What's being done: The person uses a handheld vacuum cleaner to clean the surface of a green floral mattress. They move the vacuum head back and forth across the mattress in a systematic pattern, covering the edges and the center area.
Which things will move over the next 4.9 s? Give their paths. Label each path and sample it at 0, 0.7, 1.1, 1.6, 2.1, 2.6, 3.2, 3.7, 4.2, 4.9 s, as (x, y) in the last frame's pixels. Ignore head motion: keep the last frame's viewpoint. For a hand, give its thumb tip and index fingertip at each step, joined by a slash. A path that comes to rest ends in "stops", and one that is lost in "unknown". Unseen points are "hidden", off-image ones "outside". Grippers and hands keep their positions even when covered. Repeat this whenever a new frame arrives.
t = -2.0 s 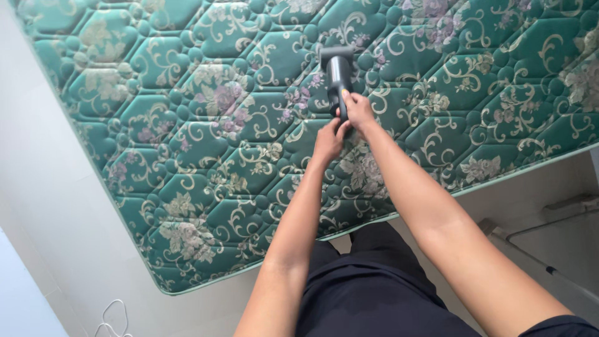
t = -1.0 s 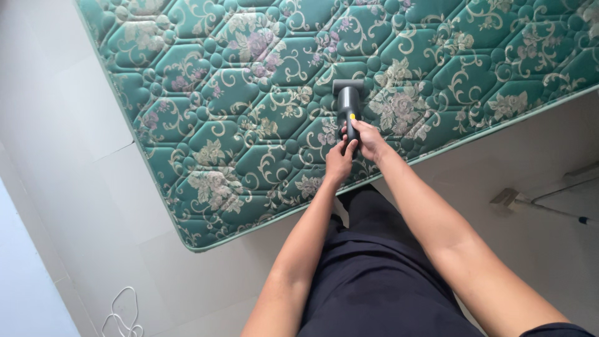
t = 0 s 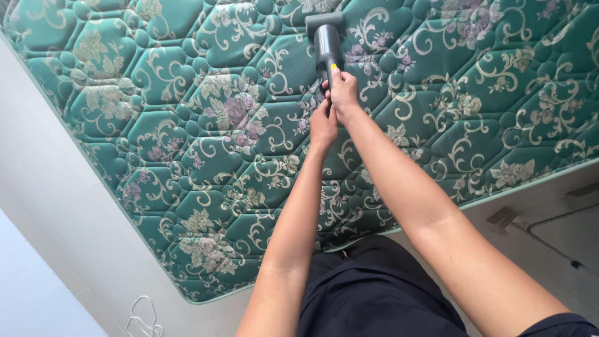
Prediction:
dark gray handheld vacuum cleaner: (328, 54) (314, 190) (292, 263) (303, 214) (286, 151) (269, 193) (281, 282) (276, 265) (240, 194) (228, 176)
left hand: (334, 103)/(332, 98) (323, 235)/(319, 225) (298, 299)/(297, 286) (308, 251)/(309, 246) (309, 189)/(307, 189) (280, 231)/(282, 231) (298, 318)/(300, 311) (293, 300)/(292, 289) (257, 228)/(256, 221) (248, 221)/(247, 215)
right hand: (336, 67)/(328, 79) (317, 195)/(315, 201) (294, 264)/(291, 268) (304, 214)/(302, 221) (297, 162)/(295, 167) (274, 193)/(272, 203) (289, 273)/(290, 280) (283, 255)/(283, 262) (249, 189)/(251, 199) (241, 177)/(244, 187)

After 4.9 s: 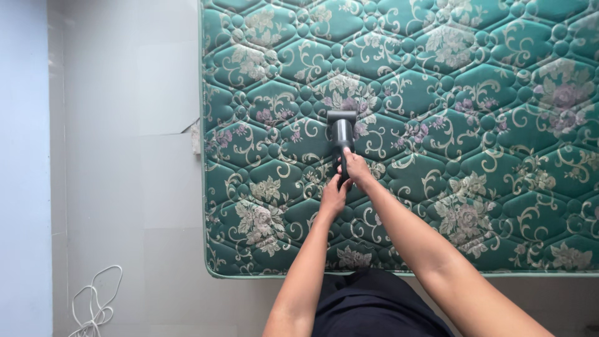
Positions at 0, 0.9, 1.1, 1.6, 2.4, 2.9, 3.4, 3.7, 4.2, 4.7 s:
dark gray handheld vacuum cleaner: (343, 140) (305, 239) (303, 258) (307, 251) (307, 133) (304, 104) (295, 146) (283, 183) (259, 232) (261, 212)
left hand: (350, 181)/(345, 179) (309, 285)/(305, 277) (307, 304)/(305, 295) (312, 294)/(310, 285) (314, 173)/(313, 166) (310, 143)/(309, 136) (297, 182)/(295, 177) (286, 220)/(284, 214) (260, 274)/(260, 268) (262, 252)/(262, 246)
right hand: (347, 149)/(340, 162) (308, 239)/(305, 250) (305, 257)/(303, 266) (312, 255)/(311, 258) (312, 142)/(311, 151) (308, 114)/(308, 124) (296, 152)/(297, 159) (284, 187)/(286, 193) (261, 235)/(263, 239) (265, 217)/(268, 223)

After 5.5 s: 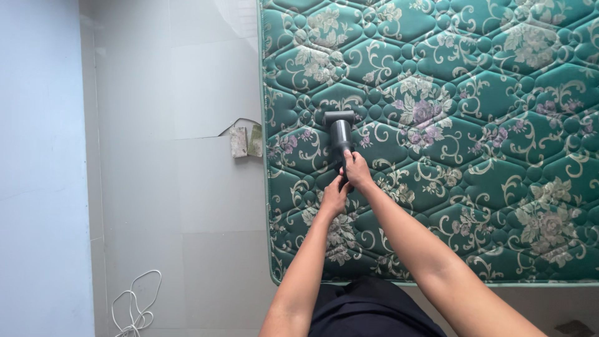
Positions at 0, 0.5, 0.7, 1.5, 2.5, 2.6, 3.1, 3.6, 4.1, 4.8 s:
dark gray handheld vacuum cleaner: (342, 141) (340, 178) (339, 205) (313, 284) (305, 147) (306, 137) (289, 131) (283, 202) (274, 287) (279, 247)
left hand: (350, 183)/(348, 176) (350, 221)/(346, 213) (347, 249)/(343, 240) (318, 333)/(314, 322) (313, 185)/(311, 182) (311, 175)/(308, 173) (284, 168)/(283, 165) (273, 243)/(273, 239) (260, 326)/(262, 320) (252, 283)/(254, 277)
right hand: (346, 151)/(344, 160) (346, 184)/(344, 191) (344, 210)/(343, 217) (316, 284)/(313, 287) (311, 157)/(309, 165) (309, 144)/(308, 153) (293, 140)/(291, 147) (285, 212)/(282, 217) (271, 297)/(270, 296) (275, 252)/(272, 253)

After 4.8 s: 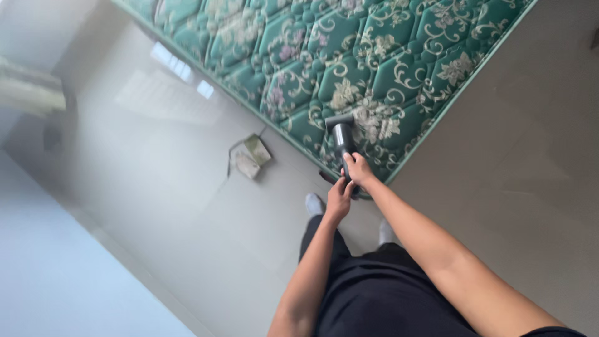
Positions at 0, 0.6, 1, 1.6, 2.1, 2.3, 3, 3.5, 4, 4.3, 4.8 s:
dark gray handheld vacuum cleaner: (344, 145) (346, 96) (361, 41) outside outside (367, 10) (344, 146) (347, 172) (381, 109) (407, 59) (403, 61)
left hand: (354, 185)/(351, 184) (336, 130)/(335, 130) (347, 72)/(346, 75) (363, 5)/(362, 9) (359, 19)/(358, 18) (351, 45)/(348, 46) (330, 180)/(323, 178) (331, 206)/(324, 202) (359, 141)/(351, 140) (388, 88)/(384, 89) (378, 96)/(376, 92)
right hand: (346, 153)/(345, 161) (346, 101)/(340, 115) (358, 49)/(352, 63) outside/(372, 5) outside/(367, 11) (365, 20)/(358, 31) (347, 157)/(339, 160) (348, 181)/(340, 183) (378, 120)/(368, 124) (404, 70)/(394, 75) (399, 71)/(389, 77)

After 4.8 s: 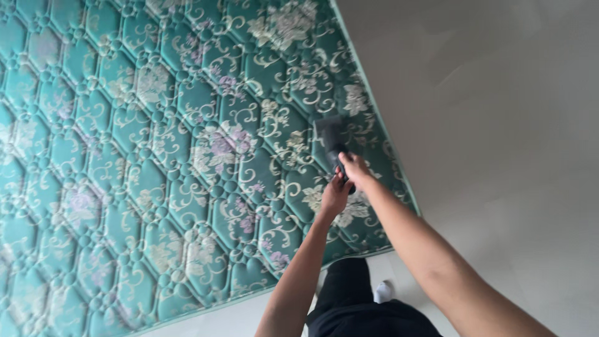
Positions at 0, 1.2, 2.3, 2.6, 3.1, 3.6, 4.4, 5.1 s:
dark gray handheld vacuum cleaner: (334, 145) (375, 234) (338, 143) (360, 202) (382, 263) (422, 285) (403, 198) (355, 103)
left hand: (351, 183)/(344, 179) (394, 272)/(389, 270) (356, 175)/(353, 176) (384, 237)/(379, 237) (407, 301)/(399, 302) (441, 327)/(432, 323) (426, 233)/(418, 237) (384, 129)/(375, 129)
right hand: (340, 153)/(338, 161) (378, 237)/(372, 246) (345, 147)/(340, 157) (370, 206)/(365, 215) (390, 267)/(385, 276) (431, 290)/(428, 298) (414, 204)/(410, 214) (362, 106)/(363, 116)

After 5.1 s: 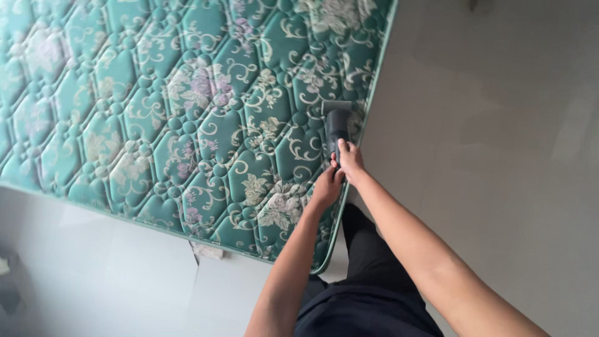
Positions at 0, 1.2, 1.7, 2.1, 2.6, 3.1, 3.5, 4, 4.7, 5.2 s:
dark gray handheld vacuum cleaner: (337, 131) (271, 257) (273, 278) (261, 252) (228, 206) (185, 184) (213, 209) (250, 257) (213, 245) (147, 207)
left hand: (343, 172)/(338, 165) (297, 287)/(298, 283) (296, 307)/(294, 295) (287, 275)/(288, 269) (251, 230)/(249, 224) (206, 214)/(208, 208) (235, 240)/(236, 233) (278, 287)/(277, 278) (243, 268)/(246, 264) (176, 228)/(179, 223)
right hand: (340, 138)/(336, 146) (279, 257)/(280, 262) (280, 280)/(283, 283) (268, 255)/(272, 261) (237, 209)/(242, 215) (196, 190)/(201, 197) (227, 210)/(231, 213) (264, 259)/(265, 262) (226, 247)/(230, 252) (156, 214)/(162, 217)

